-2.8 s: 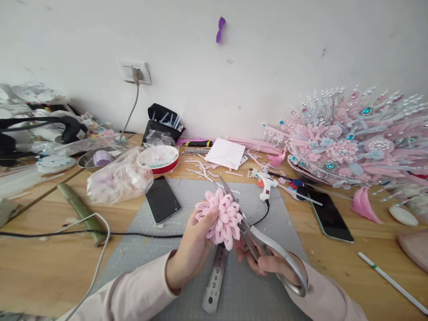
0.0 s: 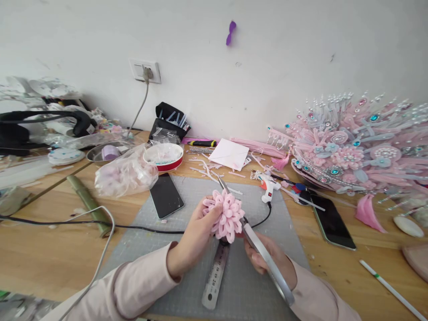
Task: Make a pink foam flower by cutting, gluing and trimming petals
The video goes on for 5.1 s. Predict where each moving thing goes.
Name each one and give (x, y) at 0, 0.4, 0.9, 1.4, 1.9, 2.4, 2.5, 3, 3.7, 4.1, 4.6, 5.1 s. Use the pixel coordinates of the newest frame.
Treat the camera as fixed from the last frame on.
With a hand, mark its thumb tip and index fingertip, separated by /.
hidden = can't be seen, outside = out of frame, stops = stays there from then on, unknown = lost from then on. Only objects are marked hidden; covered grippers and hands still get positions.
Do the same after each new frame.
pink layered petal flower: (225, 215) (224, 214) (226, 215) (227, 218) (224, 217) (223, 218) (223, 218) (226, 219) (224, 216) (221, 215) (219, 216) (216, 217)
left hand: (226, 203)/(224, 205) (224, 203)/(223, 203) (223, 203)/(223, 203) (226, 205)/(226, 204) (225, 203)/(222, 207) (225, 203)/(222, 204) (225, 204)/(223, 206) (225, 205)/(223, 206) (224, 203)/(222, 204) (222, 201)/(217, 205) (218, 201)/(218, 205) (217, 204)/(221, 206)
right hand: (251, 254)/(245, 249) (249, 254)/(247, 251) (255, 262)/(237, 243) (264, 260)/(236, 246) (263, 259)/(234, 243) (260, 258)/(233, 242) (257, 258)/(233, 243) (250, 263)/(236, 247) (248, 254)/(236, 248) (265, 261)/(231, 243) (265, 262)/(236, 244) (267, 264)/(238, 246)

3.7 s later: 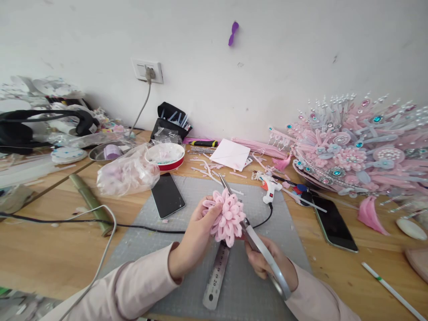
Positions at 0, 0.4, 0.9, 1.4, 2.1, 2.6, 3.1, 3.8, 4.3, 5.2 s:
pink layered petal flower: (225, 216) (223, 215) (221, 216) (218, 217) (217, 216) (219, 215) (219, 219) (220, 221) stops
left hand: (226, 204)/(223, 204) (224, 202)/(219, 205) (220, 201)/(219, 206) (219, 204)/(222, 206) (217, 205)/(223, 202) (220, 202)/(225, 205) (219, 197)/(215, 206) stops
right hand: (249, 255)/(237, 248) (267, 262)/(233, 243) (267, 263)/(237, 244) (268, 265)/(239, 246) (270, 263)/(242, 249) (257, 255)/(239, 243) unknown

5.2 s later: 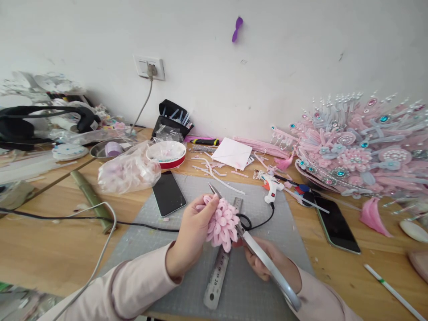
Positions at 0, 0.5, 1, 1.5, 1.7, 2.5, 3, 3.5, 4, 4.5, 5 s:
pink layered petal flower: (222, 223) (222, 222) (221, 221) (222, 221) (222, 222) (224, 224) (222, 222) (221, 223) (220, 223) (235, 261) (241, 253)
large silver scissors: (249, 240) (248, 239) (251, 238) (250, 238) (251, 238) (250, 237) (255, 236) (258, 237) (257, 235) (264, 219) (274, 214)
left hand: (222, 198)/(218, 208) (222, 197)/(219, 207) (224, 197)/(220, 208) (223, 196)/(220, 207) (226, 198)/(220, 208) (226, 199)/(223, 208) (226, 197)/(225, 207) (228, 199)/(225, 208) (228, 199)/(224, 207) (251, 238)/(241, 239) (248, 227)/(245, 228)
right hand: (250, 262)/(237, 253) (248, 255)/(235, 252) (249, 253)/(239, 251) (250, 252)/(240, 253) (251, 258)/(241, 253) (250, 255)/(238, 253) (266, 255)/(239, 250) (266, 256)/(242, 248) (260, 252)/(249, 250) (251, 239)/(253, 234) (256, 236)/(261, 228)

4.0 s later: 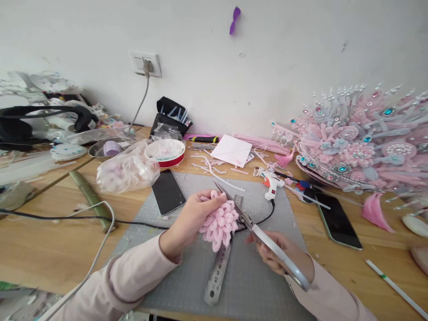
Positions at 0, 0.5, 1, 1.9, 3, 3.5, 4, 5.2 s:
pink layered petal flower: (219, 221) (234, 259) (241, 251) (227, 194) (204, 175) (210, 181) (213, 184) (216, 191)
large silver scissors: (257, 233) (263, 216) (274, 212) (282, 209) (258, 233) (257, 230) (262, 235) (262, 234)
left hand: (227, 196)/(223, 205) (250, 236)/(240, 236) (248, 225)/(245, 225) (221, 189)/(226, 189) (207, 176)/(205, 162) (216, 182)/(213, 170) (218, 185)/(215, 172) (221, 193)/(216, 181)
right hand: (260, 249)/(249, 248) (250, 236)/(253, 232) (255, 233)/(261, 225) (287, 216)/(262, 222) (263, 258)/(240, 242) (262, 254)/(244, 241) (281, 262)/(243, 244) (281, 266)/(243, 244)

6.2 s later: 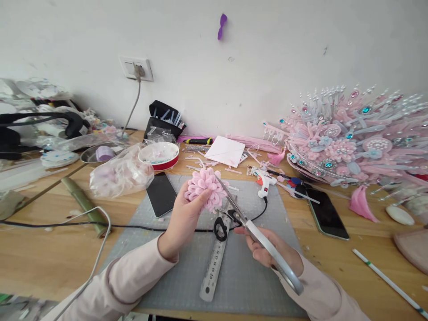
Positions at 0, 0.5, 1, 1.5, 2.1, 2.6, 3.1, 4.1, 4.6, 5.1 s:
pink layered petal flower: (206, 189) (204, 186) (200, 183) (202, 185) (204, 188) (204, 188) (199, 181) (229, 208) (232, 213) (215, 194)
large silver scissors: (251, 227) (250, 226) (251, 228) (249, 229) (249, 229) (249, 229) (248, 229) (274, 207) (280, 205) (270, 209)
left hand: (212, 189)/(207, 178) (208, 186)/(205, 176) (203, 183)/(199, 171) (206, 188)/(201, 178) (209, 189)/(203, 181) (209, 189)/(203, 180) (203, 183)/(198, 171) (230, 212)/(225, 203) (234, 217)/(231, 207) (220, 202)/(209, 189)
right hand: (251, 255)/(236, 238) (262, 266)/(236, 237) (273, 257)/(231, 236) (247, 239)/(229, 237) (253, 257)/(230, 235) (252, 280)/(234, 236) (248, 278)/(234, 234) (257, 216)/(253, 217) (262, 210)/(264, 219) (274, 211)/(251, 222)

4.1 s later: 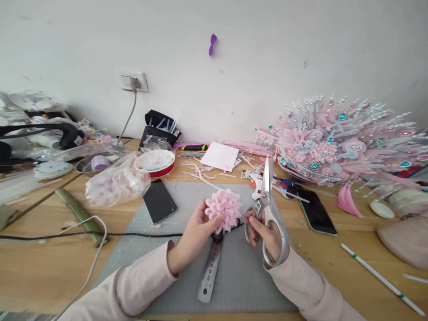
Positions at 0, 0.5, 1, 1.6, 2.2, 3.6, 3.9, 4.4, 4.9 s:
pink layered petal flower: (223, 210) (227, 214) (210, 197) (212, 210) (218, 218) (213, 214) (213, 214) (217, 210) (216, 215)
large silver scissors: (265, 207) (271, 205) (261, 208) (251, 211) (249, 211) (244, 211) (243, 213) stops
left hand: (224, 213)/(220, 205) (228, 218)/(226, 209) (215, 205)/(205, 193) (210, 197)/(213, 199) (218, 202)/(217, 204) (210, 195)/(222, 205) (209, 196)/(221, 201) (218, 204)/(224, 200) (221, 206)/(225, 205)
right hand: (250, 216)/(247, 218) (255, 210)/(257, 219) (265, 210)/(245, 221) (259, 223)/(238, 227) (250, 224)/(237, 224) (242, 220)/(232, 225) (244, 220)/(233, 227) (241, 219)/(232, 227) (240, 219)/(231, 228)

